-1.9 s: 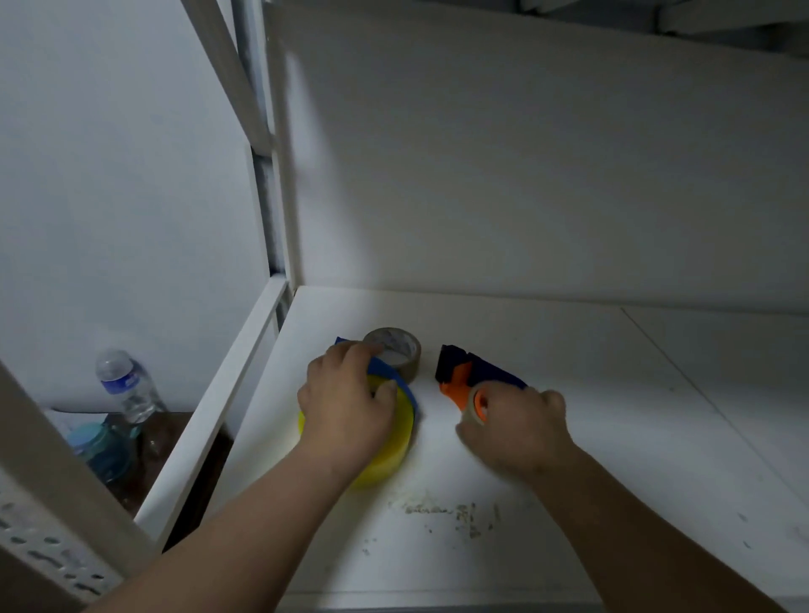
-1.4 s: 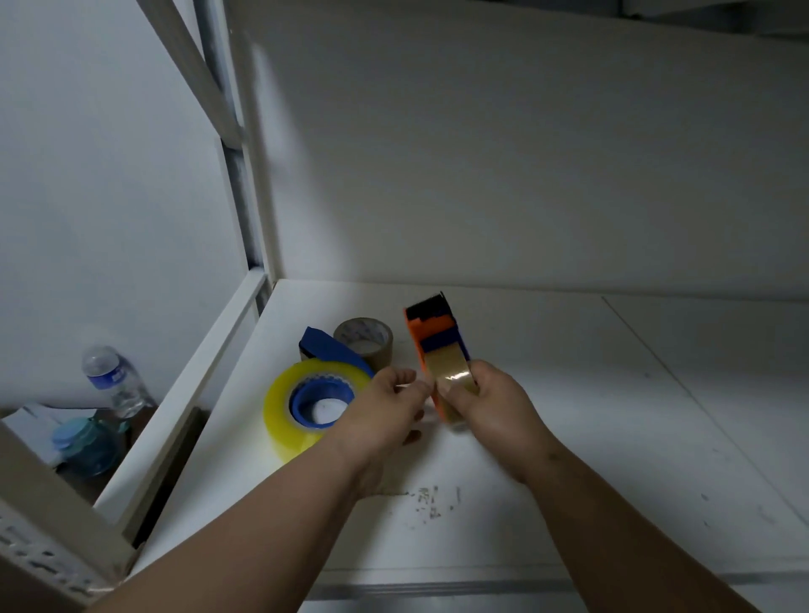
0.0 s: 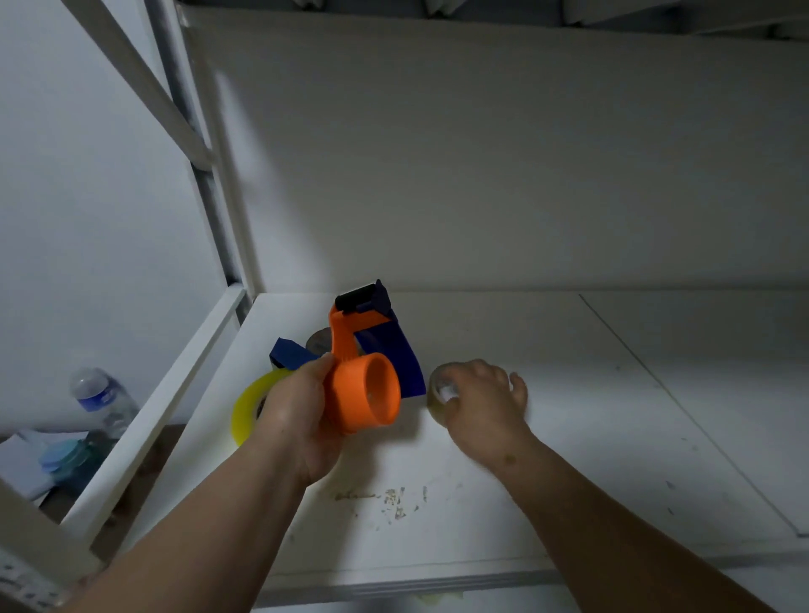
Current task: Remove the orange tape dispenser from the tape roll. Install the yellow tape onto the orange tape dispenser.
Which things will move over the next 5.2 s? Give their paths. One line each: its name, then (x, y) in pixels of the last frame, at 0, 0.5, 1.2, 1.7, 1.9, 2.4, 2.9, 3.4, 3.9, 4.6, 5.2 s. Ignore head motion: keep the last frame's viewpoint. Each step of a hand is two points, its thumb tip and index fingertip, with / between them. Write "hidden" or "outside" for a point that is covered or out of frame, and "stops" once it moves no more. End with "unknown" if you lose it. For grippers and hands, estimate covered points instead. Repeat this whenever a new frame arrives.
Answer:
orange and navy tape dispenser: (367, 360) (550, 350) outside outside outside outside outside outside outside (643, 308) (502, 296)
brown tape roll: (446, 389) hidden hidden hidden hidden hidden hidden hidden (465, 394) stops
yellow tape roll: hidden outside outside outside outside outside outside outside outside (671, 379) (525, 373)
left hand: (337, 354)/(343, 352) (527, 342)/(534, 349) outside outside outside outside outside outside outside (634, 340)/(643, 348) (513, 340)/(524, 341)
right hand: (454, 395)/(435, 386) (598, 392)/(590, 372) outside outside outside outside outside outside outside (697, 405)/(677, 371) (530, 370)/(524, 352)

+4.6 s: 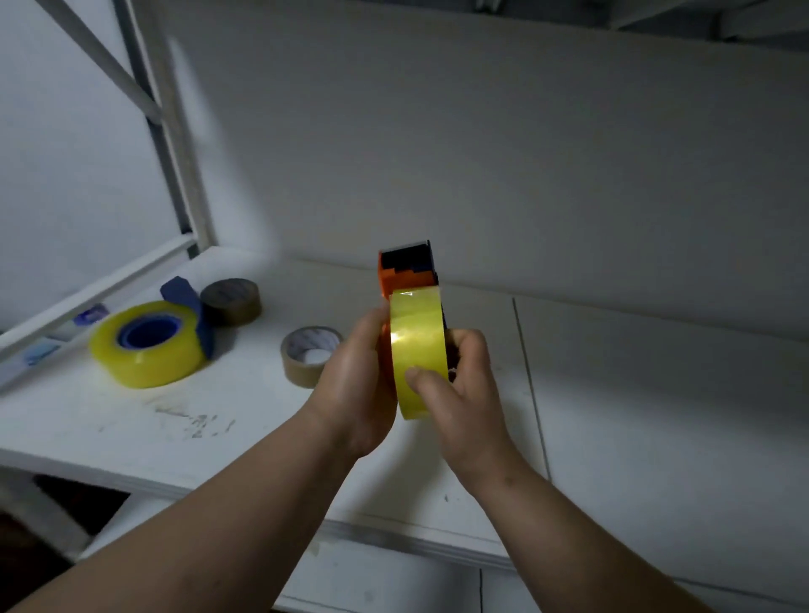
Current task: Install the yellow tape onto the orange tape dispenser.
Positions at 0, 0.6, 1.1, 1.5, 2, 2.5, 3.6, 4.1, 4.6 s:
orange and navy tape dispenser: (406, 278) (272, 244) (162, 260) (158, 273) (130, 258) (102, 233) (128, 254) (94, 271) (101, 280)
yellow tape roll: (420, 351) (278, 317) (163, 324) (147, 342) (114, 326) (78, 299) (96, 329) (57, 345) (67, 352)
left hand: (393, 307)/(431, 326) (262, 283)/(310, 296) (166, 304)/(207, 312) (151, 310)/(190, 326) (117, 291)/(166, 311) (80, 279)/(109, 290) (88, 307)/(133, 321) (63, 288)/(96, 328) (53, 308)/(118, 344)
right hand: (408, 372)/(425, 344) (263, 310)/(292, 301) (141, 317)/(176, 306) (125, 319)/(173, 319) (95, 305)/(142, 302) (108, 263)/(140, 269) (136, 284)/(129, 283) (137, 288)/(139, 299) (137, 278)/(144, 292)

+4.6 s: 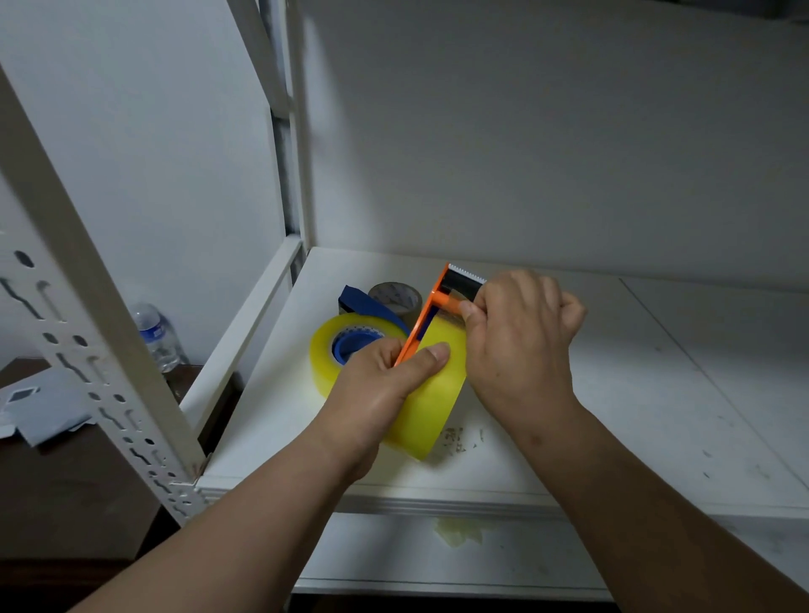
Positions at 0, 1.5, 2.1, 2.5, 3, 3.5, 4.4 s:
orange and navy tape dispenser: (442, 306) (443, 317) (439, 308) (432, 299) (456, 304) (455, 307) (457, 316)
yellow tape roll: (430, 386) (439, 398) (425, 391) (421, 384) (447, 383) (456, 384) (459, 389)
left hand: (450, 343)/(432, 369) (454, 342)/(400, 376) (460, 311)/(433, 332) (453, 299)/(432, 341) (467, 328)/(464, 362) (472, 337)/(445, 371) (473, 361)/(447, 373)
right hand: (473, 302)/(484, 316) (476, 289)/(482, 305) (472, 275)/(474, 287) (468, 308)/(463, 304) (483, 265)/(492, 277) (493, 269)/(500, 285) (505, 283)/(507, 287)

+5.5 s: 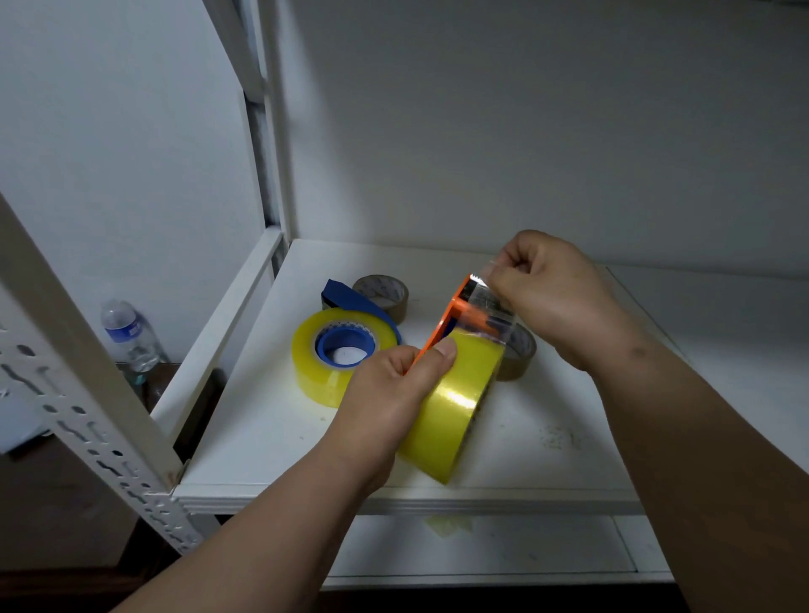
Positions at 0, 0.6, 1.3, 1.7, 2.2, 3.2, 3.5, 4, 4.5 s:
orange and navy tape dispenser: (463, 316) (471, 320) (471, 303) (469, 301) (472, 305) (490, 318) (504, 324) (518, 342) (525, 367)
yellow tape roll: (451, 404) (470, 401) (465, 377) (463, 379) (467, 382) (488, 387) (483, 397) (466, 408) (464, 426)
left hand: (459, 339)/(437, 380) (515, 412)/(468, 370) (502, 383)/(467, 371) (495, 386)/(462, 377) (507, 395)/(459, 380) (529, 417)/(471, 395) (526, 409)/(486, 387) (502, 410)/(483, 392) (501, 422)/(482, 395)
right hand: (486, 264)/(495, 277) (495, 260)/(507, 273) (517, 275)/(518, 280) (503, 286)/(514, 290) (504, 286)/(515, 293) (521, 311)/(525, 294) (513, 295)/(528, 290) (534, 326)/(524, 291) (511, 317)/(516, 304)

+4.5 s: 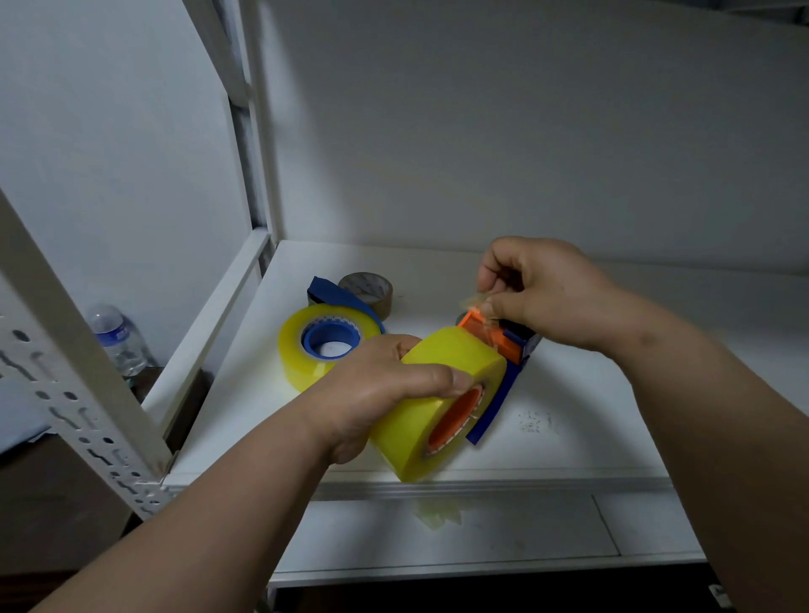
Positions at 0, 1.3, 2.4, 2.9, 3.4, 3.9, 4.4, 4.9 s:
orange and navy tape dispenser: (494, 346) (475, 308) (448, 289) (436, 292) (436, 298) (449, 311) (457, 321) (457, 327)
yellow tape roll: (439, 403) (436, 370) (422, 348) (414, 350) (397, 362) (404, 370) (402, 380) (407, 386)
left hand: (470, 394)/(458, 376) (481, 373)/(446, 359) (453, 363)/(413, 348) (453, 359)/(390, 355) (441, 353)/(388, 364) (445, 363)/(379, 366) (439, 346)/(424, 362) (419, 355)/(422, 364)
right hand: (484, 303)/(486, 290) (500, 312)/(501, 294) (484, 293)/(491, 292) (491, 299)/(493, 296) (489, 301)/(487, 297) (460, 280)/(476, 286) (469, 256)/(485, 267) (464, 263)/(482, 273)

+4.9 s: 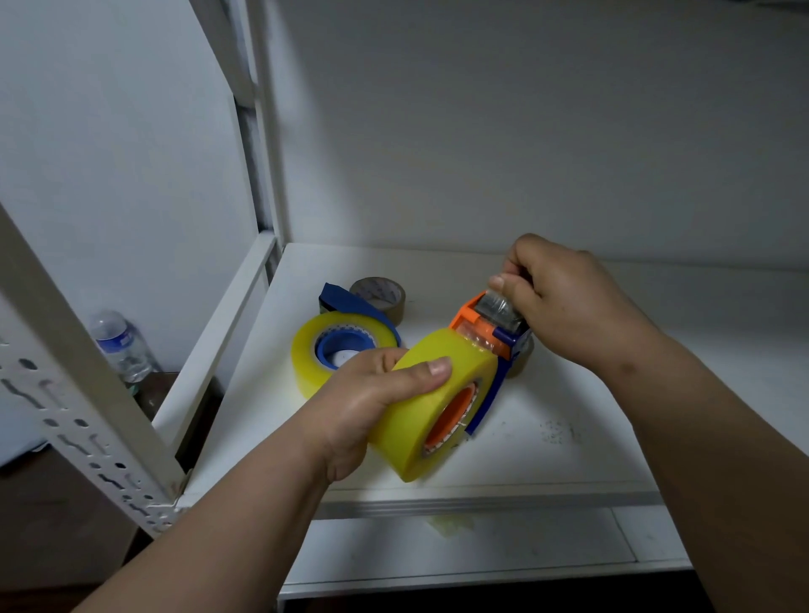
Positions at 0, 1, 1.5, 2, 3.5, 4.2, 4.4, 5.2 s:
orange and navy tape dispenser: (485, 341) (482, 352) (474, 349) (467, 336) (454, 322) (455, 309) (454, 321) (460, 343)
yellow tape roll: (434, 404) (428, 417) (426, 415) (432, 407) (436, 401) (441, 381) (440, 391) (460, 395)
left hand: (449, 373)/(446, 379) (437, 375)/(437, 383) (429, 373)/(430, 377) (427, 369)/(429, 359) (411, 345)/(432, 334) (405, 318)/(436, 326) (413, 324)/(439, 335) (441, 366)/(433, 366)
right hand: (491, 273)/(509, 283) (516, 252)/(531, 262) (513, 262)/(524, 272) (480, 329)/(473, 322) (487, 319)/(447, 298) (458, 345)/(447, 319) (451, 381)/(452, 343) (470, 378)/(477, 354)

